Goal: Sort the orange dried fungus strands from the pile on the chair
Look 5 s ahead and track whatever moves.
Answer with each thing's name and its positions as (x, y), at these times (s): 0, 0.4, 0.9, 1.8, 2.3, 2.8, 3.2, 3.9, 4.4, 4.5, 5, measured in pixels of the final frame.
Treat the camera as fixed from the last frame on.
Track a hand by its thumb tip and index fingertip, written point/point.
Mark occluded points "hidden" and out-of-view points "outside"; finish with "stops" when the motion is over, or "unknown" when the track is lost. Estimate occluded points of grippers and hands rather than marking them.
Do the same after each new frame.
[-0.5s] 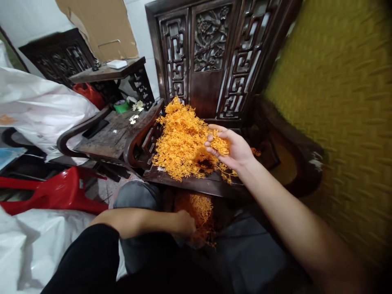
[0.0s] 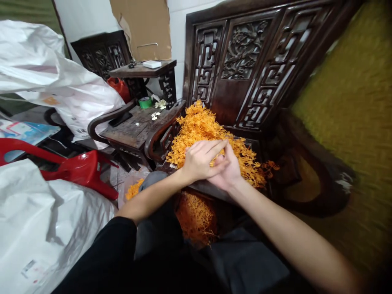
handful of orange fungus tips: (216, 158) (151, 143) hidden hidden hidden hidden hidden hidden hidden hidden hidden
bushy orange fungus sprig: hidden hidden hidden hidden hidden (246, 173) (329, 100) (225, 142) (224, 148) (226, 149) (226, 161)
left hand: (229, 165)/(228, 144) (159, 141)/(156, 147) (139, 171)/(135, 179) (224, 181)/(229, 177) (228, 168)/(236, 168) (210, 154)/(217, 151) (224, 156)/(227, 155) (202, 123)/(207, 124) (222, 128)/(230, 125) (228, 135)/(228, 130) (236, 150)/(233, 155)
right hand: (217, 141)/(194, 148) (214, 140)/(181, 152) (217, 132)/(196, 140) unknown

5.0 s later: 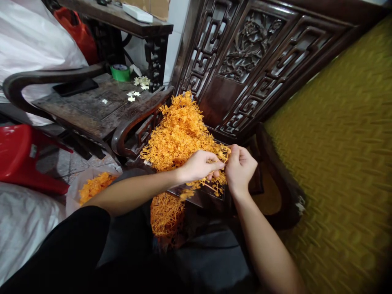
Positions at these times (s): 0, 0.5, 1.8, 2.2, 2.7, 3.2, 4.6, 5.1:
bushy orange fungus sprig: (211, 173) (211, 174) (207, 167) (210, 155) (200, 190) (189, 192) (201, 171) (197, 175)
left hand: (225, 164)/(220, 169) (225, 161)/(221, 166) (225, 169)/(211, 162) (213, 151)/(208, 153) (195, 213)/(193, 211) (187, 199)/(180, 188) (205, 166)/(197, 162) (212, 151)/(203, 163)
right hand: (234, 145)/(225, 149) (237, 140)/(229, 139) unknown

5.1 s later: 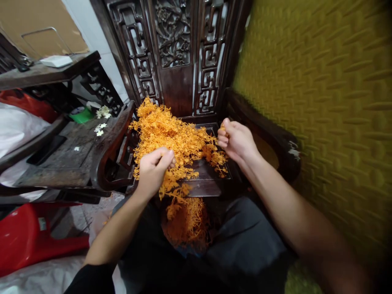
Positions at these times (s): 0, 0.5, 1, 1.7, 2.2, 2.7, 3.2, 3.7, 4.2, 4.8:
bushy orange fungus sprig: (173, 181) (175, 164) (179, 162) (180, 164) (176, 160) (169, 163) (181, 168) (175, 166) (172, 166) (179, 171)
handful of orange fungus tips: (223, 129) hidden hidden hidden hidden (197, 166) (198, 161) (200, 156) (195, 160) (198, 167)
left hand: (175, 152)/(175, 165) (165, 126)/(176, 138) (184, 146)/(181, 152) (178, 147)/(174, 139) (177, 145)/(171, 144) (164, 135)/(161, 134) (183, 150)/(177, 148) (160, 130)/(159, 135) (145, 127)/(154, 130) (173, 144)/(171, 142)
right hand: (216, 117)/(223, 130) (175, 152)/(174, 148) (183, 144)/(186, 152) (191, 145)/(189, 147) (178, 156)/(184, 156) (184, 161)/(172, 159) (184, 154)/(186, 158) (188, 155)/(184, 153) (176, 165)/(190, 161) (182, 160)/(184, 166)

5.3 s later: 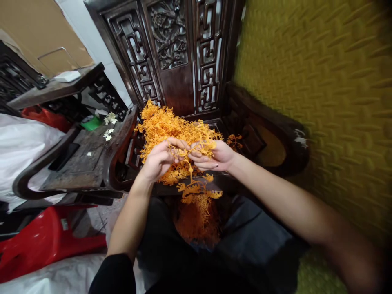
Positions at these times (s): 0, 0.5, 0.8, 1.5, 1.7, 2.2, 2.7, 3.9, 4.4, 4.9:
bushy orange fungus sprig: (194, 176) (182, 170) (185, 162) (173, 159) (182, 170) (186, 160) (170, 173) (175, 164) (182, 163) (174, 161)
handful of orange fungus tips: (205, 149) (203, 149) (200, 150) hidden hidden hidden hidden (209, 140) (208, 144) (207, 146)
left hand: (180, 154)/(183, 149) (182, 145)/(178, 149) (183, 151)/(184, 155) (165, 133)/(158, 137) (181, 141)/(173, 140) (189, 142)/(180, 143) (174, 143)/(166, 137) (178, 147)/(174, 147) (180, 151)/(181, 153) (176, 148)/(170, 150)
right hand: (196, 149)/(203, 157) (193, 132)/(194, 148) (183, 150)/(189, 156) (197, 142)/(187, 141) (187, 143)/(186, 142) (185, 141)/(198, 149) (219, 113)/(221, 123) (192, 141)/(198, 141) (192, 138)/(197, 150) (195, 134)/(189, 134)

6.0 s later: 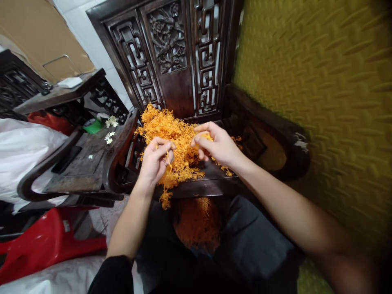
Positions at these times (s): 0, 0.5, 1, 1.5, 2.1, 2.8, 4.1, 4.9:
bushy orange fungus sprig: (171, 170) (186, 156) (187, 152) (196, 162) (185, 145) (165, 146) (177, 149) (147, 142)
handful of orange fungus tips: (206, 138) (204, 146) (202, 153) hidden hidden hidden hidden (215, 158)
left hand: (172, 144)/(167, 147) (183, 149)/(178, 130) (191, 163)/(185, 140) (190, 158)/(190, 151) (184, 150)/(180, 154) (172, 145)/(168, 152) (166, 149)/(163, 153) (143, 143)/(141, 146)
right hand: (195, 135)/(196, 133) (184, 148)/(184, 153) (187, 141)/(190, 147) (182, 157)/(191, 160) (185, 147)/(186, 151) (196, 147)/(195, 145) (197, 148)/(192, 147) (203, 146)/(197, 144)

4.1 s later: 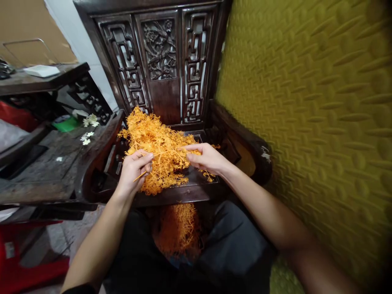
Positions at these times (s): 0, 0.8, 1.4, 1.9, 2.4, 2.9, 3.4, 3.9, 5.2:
bushy orange fungus sprig: (164, 155) (133, 146) (160, 153) (157, 154) (157, 156) (164, 163) (161, 162) (171, 169) (174, 176)
handful of orange fungus tips: hidden (199, 165) (191, 166) (185, 166) (193, 158) (191, 155) (202, 146) (191, 162) (186, 168)
left hand: (154, 154)/(150, 158) (129, 147)/(126, 150) (146, 153)/(141, 156) (152, 157)/(149, 161) (155, 159)/(149, 164) (155, 165)/(147, 172) (153, 166)/(146, 172) (162, 173)/(157, 176) (169, 181)/(161, 183)
right hand: (184, 155)/(179, 154) (189, 153)/(183, 151) (184, 145)/(187, 154) (178, 158)/(170, 155) (186, 140)/(189, 154) (178, 158)/(177, 153) (199, 132)/(206, 141) (180, 151)/(180, 150) (175, 176)/(181, 176)

